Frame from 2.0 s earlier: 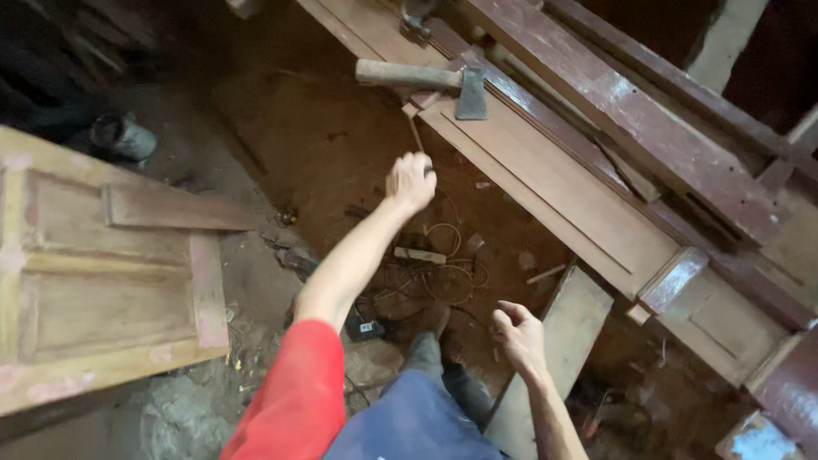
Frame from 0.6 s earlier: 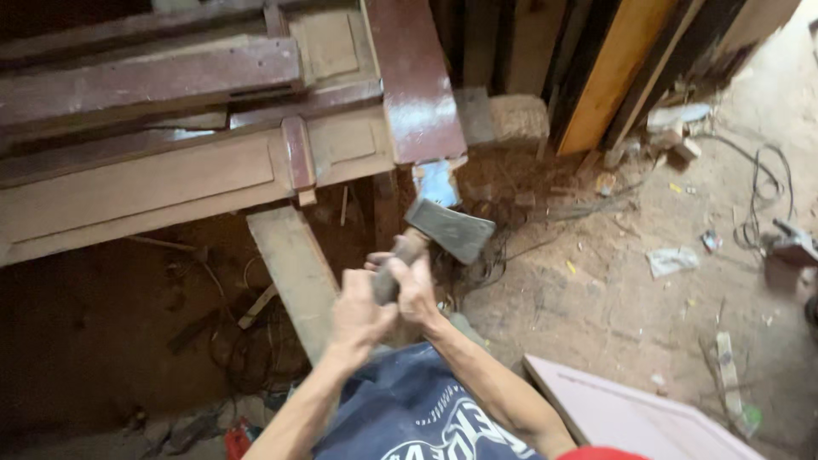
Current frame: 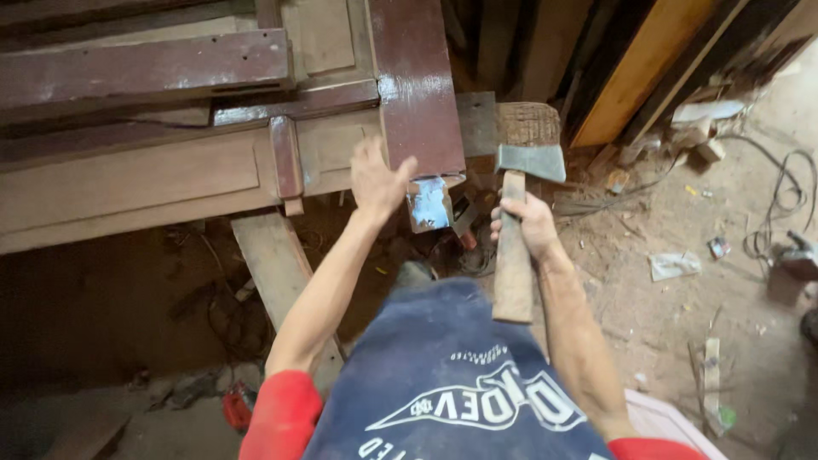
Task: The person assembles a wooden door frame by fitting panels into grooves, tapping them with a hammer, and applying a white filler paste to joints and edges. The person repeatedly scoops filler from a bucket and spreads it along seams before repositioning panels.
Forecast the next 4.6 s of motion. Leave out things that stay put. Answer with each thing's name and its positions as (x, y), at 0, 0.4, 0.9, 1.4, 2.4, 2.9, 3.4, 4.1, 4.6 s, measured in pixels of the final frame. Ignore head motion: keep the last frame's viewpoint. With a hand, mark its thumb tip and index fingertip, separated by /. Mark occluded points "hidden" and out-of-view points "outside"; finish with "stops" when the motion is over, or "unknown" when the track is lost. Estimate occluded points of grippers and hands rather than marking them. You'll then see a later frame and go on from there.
hatchet with wooden handle: (516, 224) (550, 122) (502, 63) (487, 54) (492, 80) (488, 50) (477, 61) (485, 75) (522, 89)
left hand: (413, 158)/(376, 132) (402, 110)/(339, 81) (402, 114)/(342, 84) (403, 113)/(342, 82) (405, 110)/(345, 81) (405, 108)/(343, 79) (404, 111)/(343, 80) (401, 114)/(342, 80) (396, 185)/(390, 187)
right hand: (507, 196)/(501, 190) (541, 99)/(534, 111) (485, 51)/(482, 58) (469, 42)/(462, 49) (476, 61)/(467, 67) (469, 34)/(470, 39) (461, 42)/(461, 44) (465, 57)/(462, 58) (500, 79)/(492, 77)

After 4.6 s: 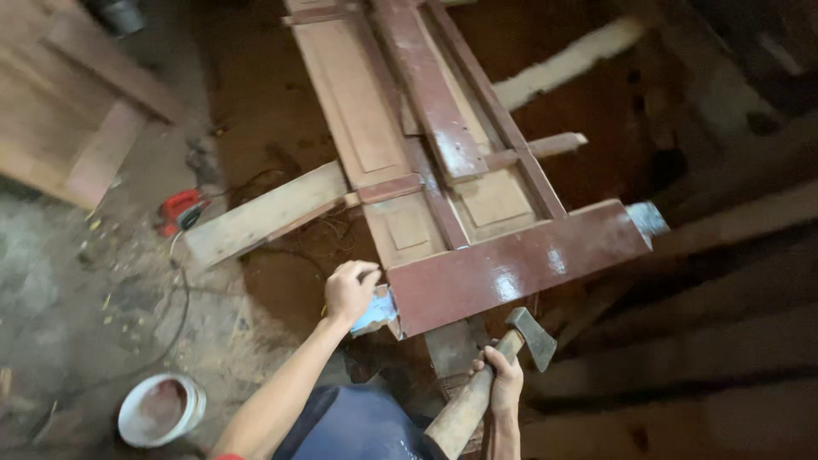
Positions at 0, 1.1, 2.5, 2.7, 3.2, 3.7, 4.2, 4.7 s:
hatchet with wooden handle: (489, 374) (333, 167) (339, 119) (339, 119) (339, 119) (350, 109) (341, 67) (341, 67)
left hand: (376, 273)/(374, 269) (86, 326)/(84, 324) (223, 163)/(231, 161) (237, 170)/(247, 170) (236, 130)/(244, 132) (250, 56)/(256, 57) outside outside
right hand: (491, 348)/(492, 343) (314, 156)/(318, 161) (253, 218)/(268, 230) (250, 228)/(264, 242) (293, 137)/(313, 157) (338, 93)/(337, 112) outside outside

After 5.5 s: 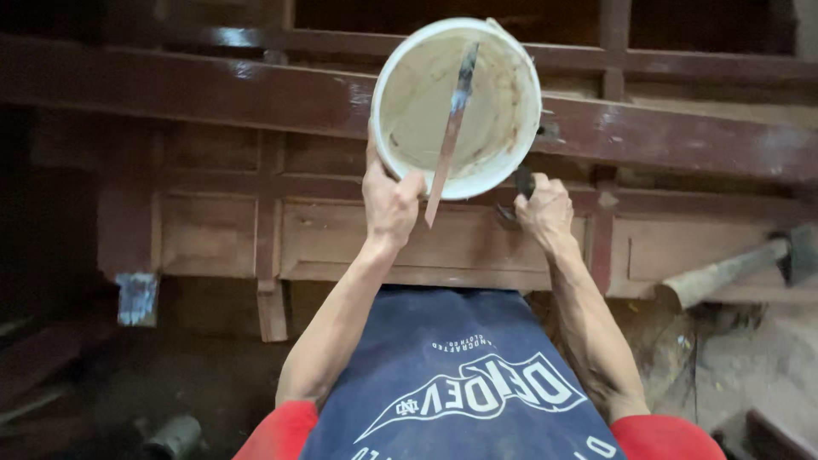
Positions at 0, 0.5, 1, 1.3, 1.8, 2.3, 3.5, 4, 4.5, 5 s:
white plastic filler bucket: (456, 109) (485, 133) (511, 144) (504, 148) (463, 135) (217, 300) (223, 385) (228, 383) (212, 387) (447, 352)
thin flat filler spreader stick: (451, 132) (517, 156) (511, 170) (507, 178) (501, 193) (364, 337) (300, 303) (302, 288) (371, 326) hidden
left hand: (417, 175)/(377, 115) (453, 200)/(426, 126) (463, 217)/(483, 140) (450, 213)/(475, 143) (414, 187)/(399, 119) (196, 409)/(157, 372) outside/(173, 444) outside/(179, 440) outside/(145, 433) (420, 422)/(421, 364)
right hand: (522, 189)/(538, 172) (493, 197)/(508, 173) (541, 209)/(555, 190) (521, 180)/(533, 157) (521, 239)/(521, 222) (396, 360)/(386, 349) (318, 308)/(311, 300) (326, 299)/(322, 291) (385, 352)/(383, 339) (452, 413)/(453, 400)

